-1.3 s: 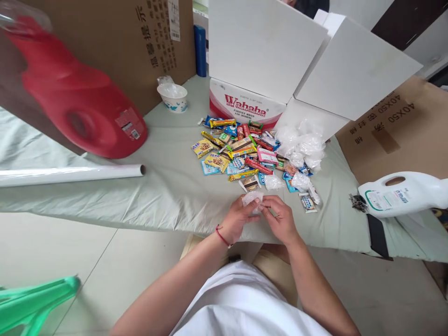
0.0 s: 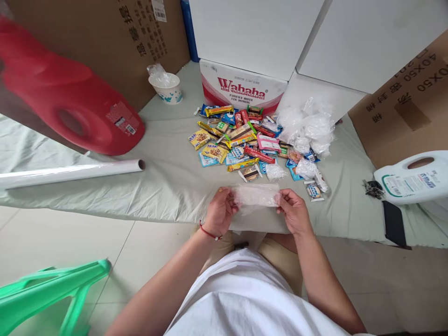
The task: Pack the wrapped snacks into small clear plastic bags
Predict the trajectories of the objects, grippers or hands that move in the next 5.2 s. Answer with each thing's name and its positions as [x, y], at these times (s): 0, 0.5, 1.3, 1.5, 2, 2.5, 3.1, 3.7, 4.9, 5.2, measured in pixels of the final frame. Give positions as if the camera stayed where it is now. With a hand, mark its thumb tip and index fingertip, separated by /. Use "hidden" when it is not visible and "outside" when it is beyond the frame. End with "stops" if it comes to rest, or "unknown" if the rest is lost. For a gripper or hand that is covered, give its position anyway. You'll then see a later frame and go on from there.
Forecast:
clear plastic wrap sheet: [256, 196] [254, 202] [265, 195] [260, 197] [254, 209] [245, 212] [247, 213] [241, 202] [247, 212] [251, 212]
left hand: [233, 186]/[230, 194] [258, 210]/[247, 213] [238, 197]/[232, 199] [241, 201]/[234, 202] [217, 189]/[209, 193] [223, 179]/[218, 186] [213, 185]/[221, 193] [213, 187]/[206, 188] [221, 193]/[226, 189] [226, 199]/[227, 183]
right hand: [274, 196]/[276, 196] [275, 214]/[271, 207] [296, 199]/[296, 195] [283, 198]/[276, 186] [279, 240]/[271, 239] [259, 218]/[258, 214] [276, 198]/[277, 201] [276, 192]/[274, 181] [276, 234]/[265, 236] [286, 216]/[279, 216]

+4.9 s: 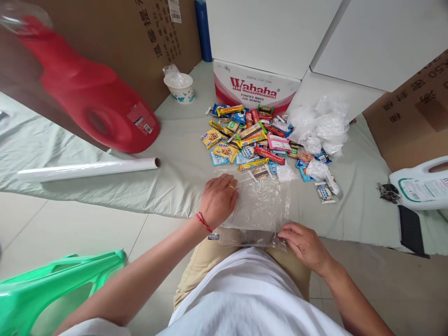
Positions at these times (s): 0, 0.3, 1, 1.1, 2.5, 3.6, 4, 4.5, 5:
white and blue cracker packet: [260, 173] [260, 173] [258, 169] [258, 169] [246, 191] [250, 199] [250, 199] hidden hidden
green-edged cracker packet: hidden hidden hidden hidden [233, 141] [233, 145] [246, 172] [251, 198] [251, 198]
left hand: [233, 191]/[238, 187] [237, 197]/[238, 182] [234, 189]/[237, 180] [233, 189]/[237, 179] [231, 188]/[237, 175] stops
right hand: [287, 234]/[275, 235] [298, 216]/[291, 216] [263, 177]/[258, 163] [262, 177]/[257, 163] [241, 197]/[245, 182] [232, 150]/[234, 141] [241, 180]/[241, 167] [247, 189]/[246, 176] [248, 237]/[248, 209]

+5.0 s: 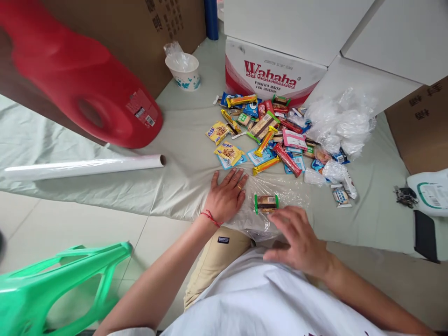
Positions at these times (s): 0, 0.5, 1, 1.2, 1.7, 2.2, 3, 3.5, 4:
clear plastic wrap sheet: [272, 207] [275, 206] [267, 199] [269, 200] [272, 200] [274, 199] [283, 203] [281, 200] [272, 199]
green-edged cracker packet: [266, 203] [266, 203] [266, 203] [266, 203] [268, 202] [270, 203] [278, 205] [277, 200] [274, 204]
left hand: [244, 190]/[249, 176] [244, 189]/[250, 176] [227, 205]/[235, 197] [266, 237]/[277, 228] [251, 203]/[263, 192] [253, 199]/[265, 192] [276, 203]/[278, 194] [271, 197]/[270, 194] [263, 190]/[260, 179]
right hand: [266, 247]/[267, 218] [268, 229]/[258, 229] [255, 183]/[260, 187] [256, 186]/[258, 187] [265, 179]/[266, 174] [263, 179]/[267, 178] [270, 179]/[269, 180] [275, 175]/[274, 168] [275, 188]/[267, 187]

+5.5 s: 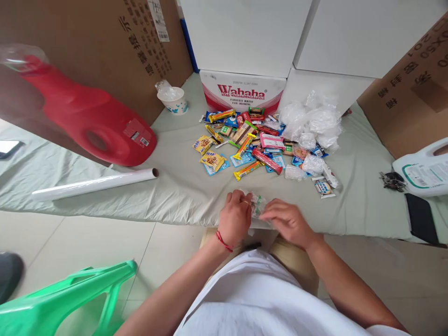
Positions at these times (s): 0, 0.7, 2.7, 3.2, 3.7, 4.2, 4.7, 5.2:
clear plastic wrap sheet: [257, 207] [261, 210] [354, 146] hidden hidden hidden hidden hidden
green-edged cracker packet: [255, 204] [261, 206] [354, 146] hidden hidden hidden hidden hidden
clear plastic wrap sheet: hidden hidden hidden hidden hidden [308, 119] [259, 151] [255, 157]
left hand: [249, 203]/[254, 198] [251, 212]/[257, 200] unknown
right hand: [273, 210]/[260, 211] [264, 205]/[269, 210] [359, 141]/[363, 143] unknown

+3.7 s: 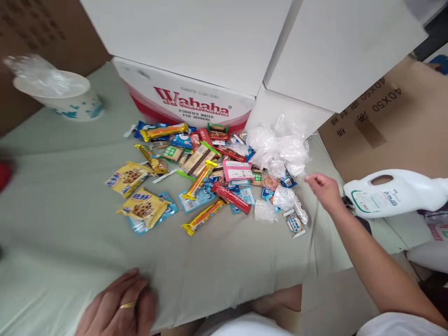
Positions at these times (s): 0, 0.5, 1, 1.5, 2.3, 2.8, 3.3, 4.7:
clear plastic wrap sheet: hidden [280, 151] [223, 201] [217, 208] [223, 230] [215, 251] [242, 264] [186, 302]
right hand: [307, 176]/[307, 181] [286, 149]/[281, 144] [230, 211]/[237, 203] [224, 223]/[229, 209] [240, 229]/[243, 216] [247, 233]/[252, 228] [251, 254]/[259, 245] [266, 286]/[267, 272]

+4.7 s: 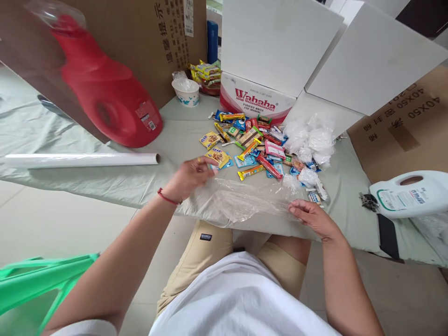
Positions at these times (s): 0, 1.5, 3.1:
clear plastic wrap sheet: [242, 199] [256, 208] [272, 216]
left hand: [219, 169]/[214, 168] [238, 189]/[235, 196] unknown
right hand: [288, 207]/[288, 209] [272, 187]/[273, 190] [285, 177]/[280, 179]

